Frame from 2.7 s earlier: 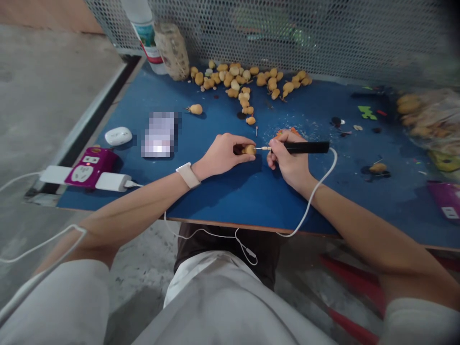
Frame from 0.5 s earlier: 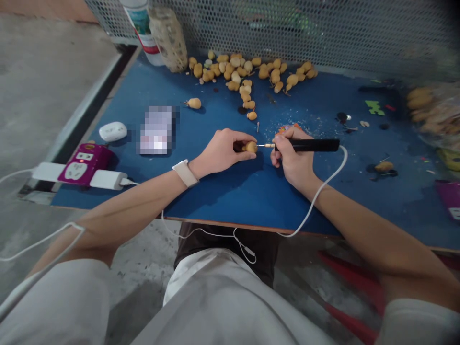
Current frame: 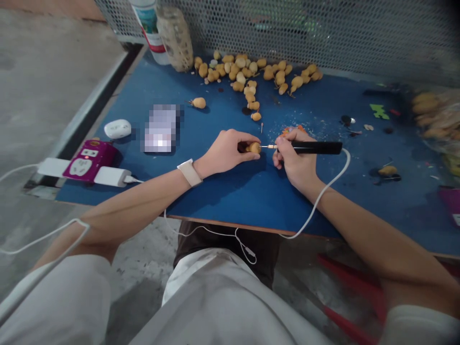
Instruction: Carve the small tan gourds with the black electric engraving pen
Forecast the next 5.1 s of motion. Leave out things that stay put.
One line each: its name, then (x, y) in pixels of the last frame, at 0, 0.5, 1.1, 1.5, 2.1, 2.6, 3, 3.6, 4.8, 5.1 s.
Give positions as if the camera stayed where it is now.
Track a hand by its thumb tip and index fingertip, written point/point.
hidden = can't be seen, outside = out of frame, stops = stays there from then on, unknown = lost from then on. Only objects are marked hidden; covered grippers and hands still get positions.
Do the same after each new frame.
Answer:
smartphone in black case: (162, 129) (162, 129) (162, 129) (162, 129) (162, 129) (165, 128) (164, 125) (111, 93) (148, 107) (150, 105)
left hand: (258, 157)/(261, 146) (257, 157)/(261, 146) (253, 160)/(256, 142) (248, 105)/(251, 133) (213, 122)/(215, 94) (192, 123)/(160, 88) (191, 135)/(160, 104) (140, 97)/(88, 68) (159, 112)/(140, 88) (167, 108)/(141, 87)
right hand: (274, 135)/(281, 149) (274, 135)/(281, 150) (282, 129)/(287, 146) (284, 128)/(290, 146) (282, 130)/(288, 145) (275, 134)/(284, 148) (275, 135)/(284, 147) (273, 138)/(281, 149) stops

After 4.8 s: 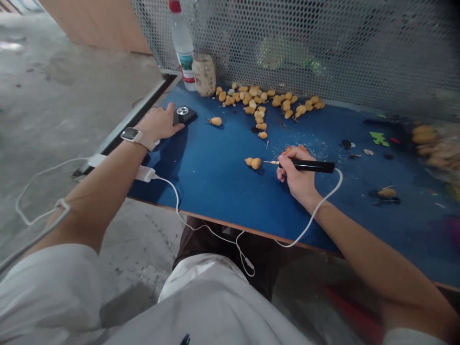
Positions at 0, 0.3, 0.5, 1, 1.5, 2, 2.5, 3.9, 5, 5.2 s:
black electric engraving pen: (304, 165) (305, 164) (305, 165) (306, 165) (311, 165) (311, 166) (307, 168) (322, 160) (302, 174) (302, 173)
left hand: (184, 125)/(172, 106) (191, 123)/(173, 106) (194, 120)/(174, 105) (227, 141)/(228, 129) (259, 174)/(265, 166) (260, 175)/(265, 163) (261, 173)/(267, 163) (259, 168)/(265, 159) stops
right hand: (274, 154)/(284, 165) (275, 154)/(284, 165) (274, 153)/(284, 165) (275, 153)/(284, 164) (281, 153)/(286, 165) (279, 153)/(284, 167) (275, 155)/(281, 169) (294, 148)/(292, 155) (282, 163)/(273, 163) (282, 161)/(272, 163)

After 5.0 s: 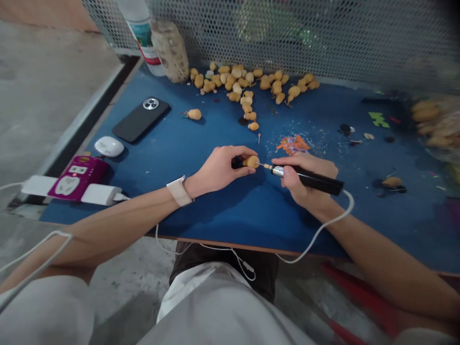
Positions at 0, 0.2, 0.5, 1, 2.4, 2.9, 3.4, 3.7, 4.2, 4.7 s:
black electric engraving pen: (305, 178) (305, 177) (314, 176) (309, 172) (309, 175) (307, 179) (291, 194) (279, 201) stops
right hand: (280, 165)/(269, 166) (280, 164)/(268, 166) (287, 161)/(273, 163) (282, 160)/(270, 163) (283, 163)/(272, 163) (277, 170)/(269, 169) (270, 184)/(263, 178) (264, 188)/(262, 186) (260, 190)/(259, 190) (261, 189)/(260, 195)

